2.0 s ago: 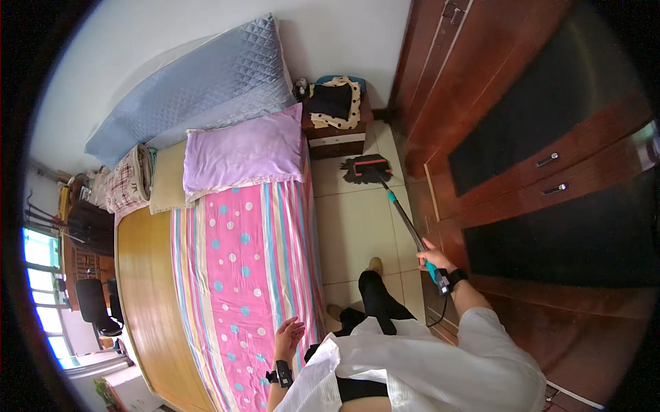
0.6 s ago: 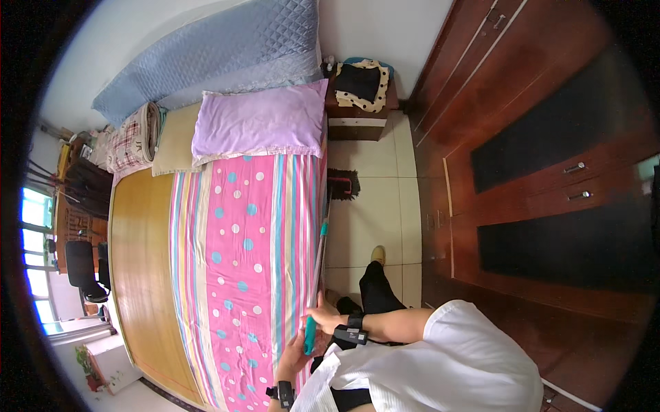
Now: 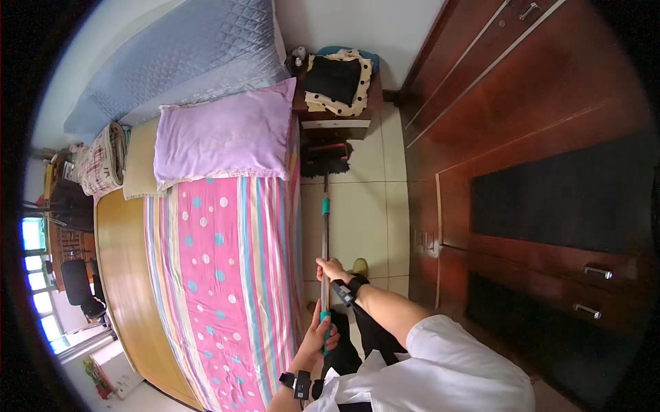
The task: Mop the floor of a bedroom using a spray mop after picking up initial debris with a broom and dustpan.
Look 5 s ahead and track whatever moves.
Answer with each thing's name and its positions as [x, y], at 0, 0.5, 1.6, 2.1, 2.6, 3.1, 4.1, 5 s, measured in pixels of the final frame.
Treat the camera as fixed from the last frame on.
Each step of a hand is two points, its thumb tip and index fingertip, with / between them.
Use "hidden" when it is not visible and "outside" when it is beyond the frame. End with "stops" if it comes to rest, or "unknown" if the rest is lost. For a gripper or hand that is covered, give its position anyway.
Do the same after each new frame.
flat mop with teal-trimmed metal handle: [325, 206] [377, 207] [306, 304] [368, 213] [369, 298] [316, 380] [326, 355] [327, 406]
left hand: [330, 319]/[322, 303] [346, 316]/[341, 297] outside/[292, 399] [358, 329]/[346, 305] [334, 400]/[327, 378] outside outside outside
right hand: [317, 259]/[320, 269] [350, 254]/[350, 260] [293, 359]/[297, 361] [348, 256]/[349, 266] [337, 333]/[338, 339] outside [320, 377]/[323, 381] outside

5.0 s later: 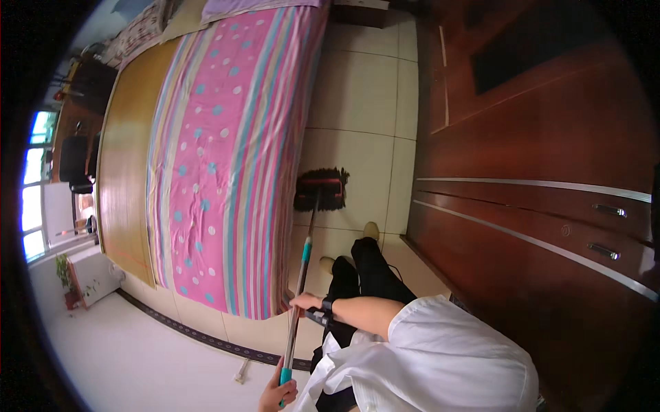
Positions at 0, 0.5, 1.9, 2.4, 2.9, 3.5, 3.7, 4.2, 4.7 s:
flat mop with teal-trimmed metal handle: [306, 250] [392, 140] [357, 277] [390, 239] [338, 314] [311, 310] [307, 263] [295, 321] [302, 338]
left hand: [295, 383]/[284, 361] [368, 255]/[358, 230] [330, 384]/[322, 361] [359, 353]/[353, 329] [304, 407]/[298, 388] [313, 411]/[302, 394] [314, 362]/[305, 346] [295, 408]/[292, 397] outside/[270, 411]
right hand: [290, 306]/[292, 312] [362, 187]/[368, 191] [333, 315]/[334, 320] [360, 278]/[360, 287] [311, 345]/[312, 353] [301, 352]/[307, 358] [302, 304]/[309, 311] [290, 366]/[295, 370] [278, 362]/[277, 365]

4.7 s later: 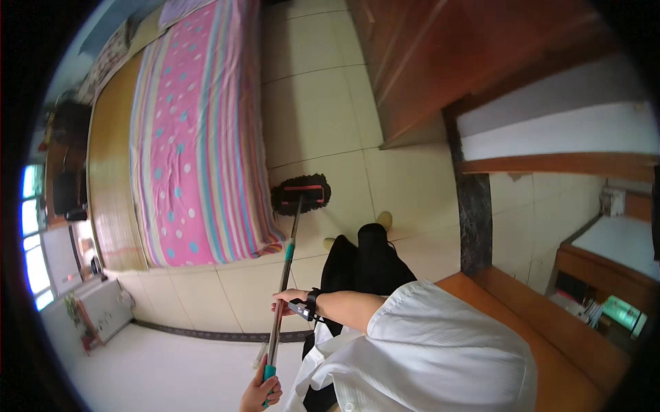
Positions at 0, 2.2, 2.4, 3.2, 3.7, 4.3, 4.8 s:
flat mop with teal-trimmed metal handle: [290, 251] [419, 167] [368, 167] [421, 166] [438, 179] [378, 180] [348, 195]
left hand: [272, 382]/[272, 368] [331, 206]/[336, 187] [277, 219]/[282, 200] [334, 200]/[337, 182] [373, 202]/[380, 187] [282, 241]/[289, 218] [238, 278]/[247, 244]
right hand: [272, 297]/[272, 303] [351, 177]/[353, 185] [313, 186]/[311, 192] [344, 177]/[344, 182] [379, 195]/[379, 195] [311, 204]/[313, 208] [275, 210]/[273, 219]

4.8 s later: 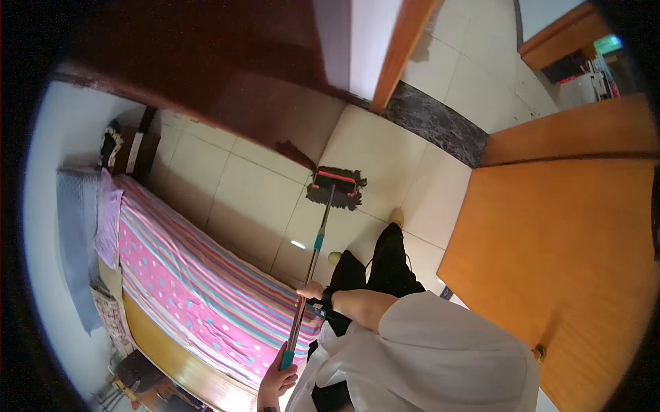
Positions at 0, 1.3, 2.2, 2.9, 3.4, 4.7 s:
flat mop with teal-trimmed metal handle: [319, 242] [388, 194] [443, 166] [386, 142] [428, 167] [371, 272]
left hand: [296, 371]/[285, 346] [357, 328]/[342, 304] [411, 268]/[399, 240] [370, 258]/[353, 233] [395, 278]/[385, 247] [352, 394]/[340, 372]
right hand: [294, 296]/[300, 301] [354, 239]/[353, 246] [398, 200]/[396, 206] [348, 186]/[346, 192] [384, 206]/[383, 215] [346, 314]/[346, 317]

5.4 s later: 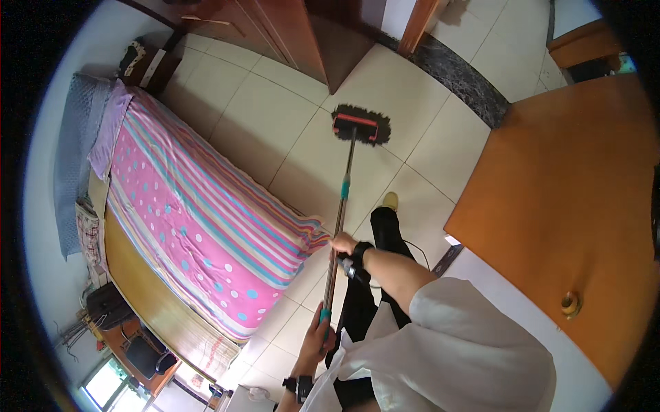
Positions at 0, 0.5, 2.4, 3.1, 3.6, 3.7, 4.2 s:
flat mop with teal-trimmed metal handle: [345, 190] [326, 293] [314, 315] [321, 314] [329, 312] [330, 312] [340, 309]
orange wooden door with brass knob: [562, 196] [562, 196] [562, 196] [627, 262] [598, 169] [589, 157] [585, 107]
left hand: [327, 320]/[325, 305] [303, 388]/[298, 373] [256, 363]/[255, 347] [258, 365]/[257, 348] [264, 373]/[263, 356] [265, 375]/[264, 359] [277, 386]/[276, 369]
right hand: [326, 243]/[336, 246] [303, 338]/[310, 344] [532, 305]/[530, 302] [560, 328]/[581, 318] [569, 256]/[582, 242] [569, 247]/[582, 233] [565, 154]/[574, 138]

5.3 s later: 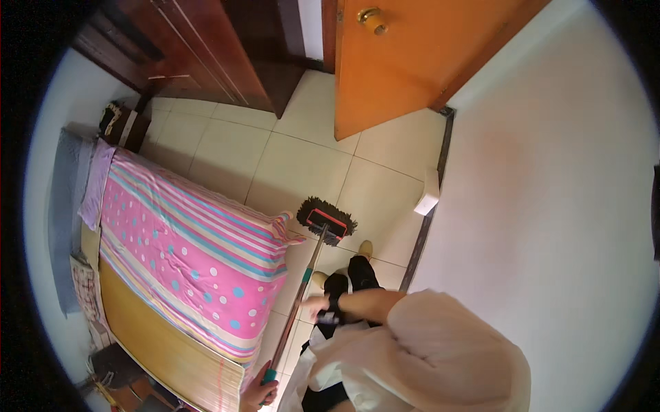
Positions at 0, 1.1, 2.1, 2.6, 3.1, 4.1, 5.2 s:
flat mop with teal-trimmed metal handle: [307, 276] [419, 141] [396, 162] [329, 232] [411, 188] [298, 289] [317, 332]
left hand: [275, 388]/[268, 367] [384, 206]/[376, 190] [346, 232]/[341, 213] [262, 337]/[261, 310] [360, 278]/[356, 254] [253, 390]/[249, 367] [260, 408]/[259, 389]
right hand: [300, 306]/[296, 308] [384, 166]/[382, 174] [347, 195]/[344, 199] [280, 273]/[282, 281] [374, 224]/[367, 228] [266, 323]/[270, 330] [283, 350]/[283, 357]

